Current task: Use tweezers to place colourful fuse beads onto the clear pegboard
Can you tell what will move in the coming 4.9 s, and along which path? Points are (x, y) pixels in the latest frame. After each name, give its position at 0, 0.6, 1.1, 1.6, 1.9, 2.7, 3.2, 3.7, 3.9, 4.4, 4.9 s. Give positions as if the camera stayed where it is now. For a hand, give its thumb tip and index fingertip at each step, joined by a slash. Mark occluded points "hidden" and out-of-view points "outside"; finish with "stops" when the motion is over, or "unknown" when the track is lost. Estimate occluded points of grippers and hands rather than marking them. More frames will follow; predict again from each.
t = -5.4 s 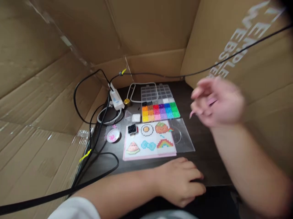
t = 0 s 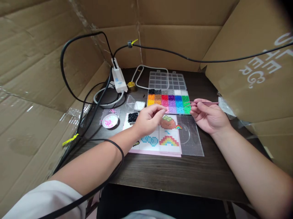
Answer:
pink tweezers: (203, 103) (201, 106) (201, 106) (199, 106) (204, 103) (202, 102) (197, 107) (201, 102) (199, 100) (197, 97) (197, 98)
left hand: (165, 111)/(167, 113) (169, 113)/(166, 119) (172, 121)/(171, 117) (166, 122)/(166, 126) (165, 117)/(165, 123) (163, 123)/(163, 123) stops
right hand: (197, 102)/(197, 101) (194, 105)/(192, 106) (192, 107)/(191, 108) (191, 106)/(190, 107) (200, 100)/(195, 103) (197, 100)/(196, 102) (190, 108)/(190, 108) (195, 100)/(193, 102) (191, 98)/(191, 98) (188, 95)/(189, 95) unknown

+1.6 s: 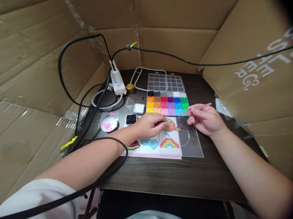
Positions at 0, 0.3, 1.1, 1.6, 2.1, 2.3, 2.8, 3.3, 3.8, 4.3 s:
pink tweezers: (198, 108) (203, 105) (200, 104) (196, 109) (200, 105) (198, 102) (195, 99) stops
right hand: (191, 109)/(189, 109) (199, 102)/(194, 105) (196, 102)/(195, 105) (190, 110)/(189, 110) (194, 103)/(192, 104) (190, 100)/(190, 100) (186, 97)/(187, 97) unknown

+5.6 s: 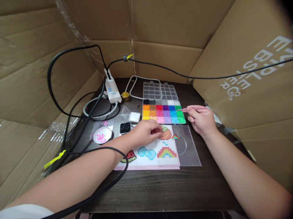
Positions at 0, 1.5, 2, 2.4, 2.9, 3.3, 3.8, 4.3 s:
pink tweezers: (192, 109) (191, 130) (191, 131) (191, 132) (192, 136) (188, 138) stops
right hand: (186, 108)/(187, 109) (187, 131)/(186, 130) (186, 132)/(184, 132) (187, 134)/(185, 133) (182, 139)/(181, 138) (180, 142)/(178, 140) stops

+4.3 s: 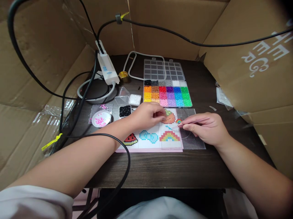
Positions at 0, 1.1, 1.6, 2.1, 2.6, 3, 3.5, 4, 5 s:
pink tweezers: (191, 122) (216, 95) (213, 96) (209, 88) (209, 87) (206, 87) (200, 90) (198, 91) (202, 92)
right hand: (181, 126)/(181, 124) (211, 91)/(209, 93) (204, 91)/(206, 95) (202, 84)/(204, 87) (203, 84)/(205, 87) (198, 85)/(197, 88) (189, 89)/(188, 90) (188, 90)/(187, 91) (194, 90)/(193, 91)

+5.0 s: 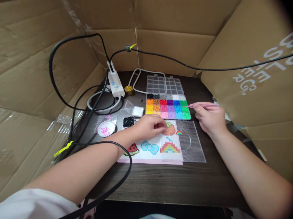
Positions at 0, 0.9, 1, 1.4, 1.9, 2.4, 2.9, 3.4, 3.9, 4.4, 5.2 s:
pink tweezers: (201, 106) (192, 128) (190, 129) (186, 131) (186, 131) (185, 131) (185, 132) (189, 126) (206, 100) (198, 105) (196, 106)
right hand: (194, 104)/(193, 105) (184, 129)/(184, 128) (180, 131)/(181, 130) (176, 134)/(175, 133) (175, 135)/(174, 134) (175, 136)/(174, 134) (174, 136)/(173, 134) (182, 128)/(180, 126) (200, 98)/(199, 100) (189, 104)/(188, 104) (187, 105)/(187, 105)

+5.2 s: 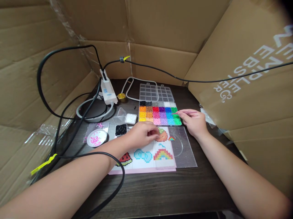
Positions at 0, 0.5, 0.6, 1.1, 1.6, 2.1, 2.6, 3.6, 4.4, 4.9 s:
pink tweezers: (185, 114) (186, 113) (187, 112) (184, 128) (176, 140) stops
right hand: (178, 113)/(178, 112) (180, 112)/(180, 112) (180, 112)/(180, 112) (177, 129)/(175, 128) (168, 146)/(167, 144) stops

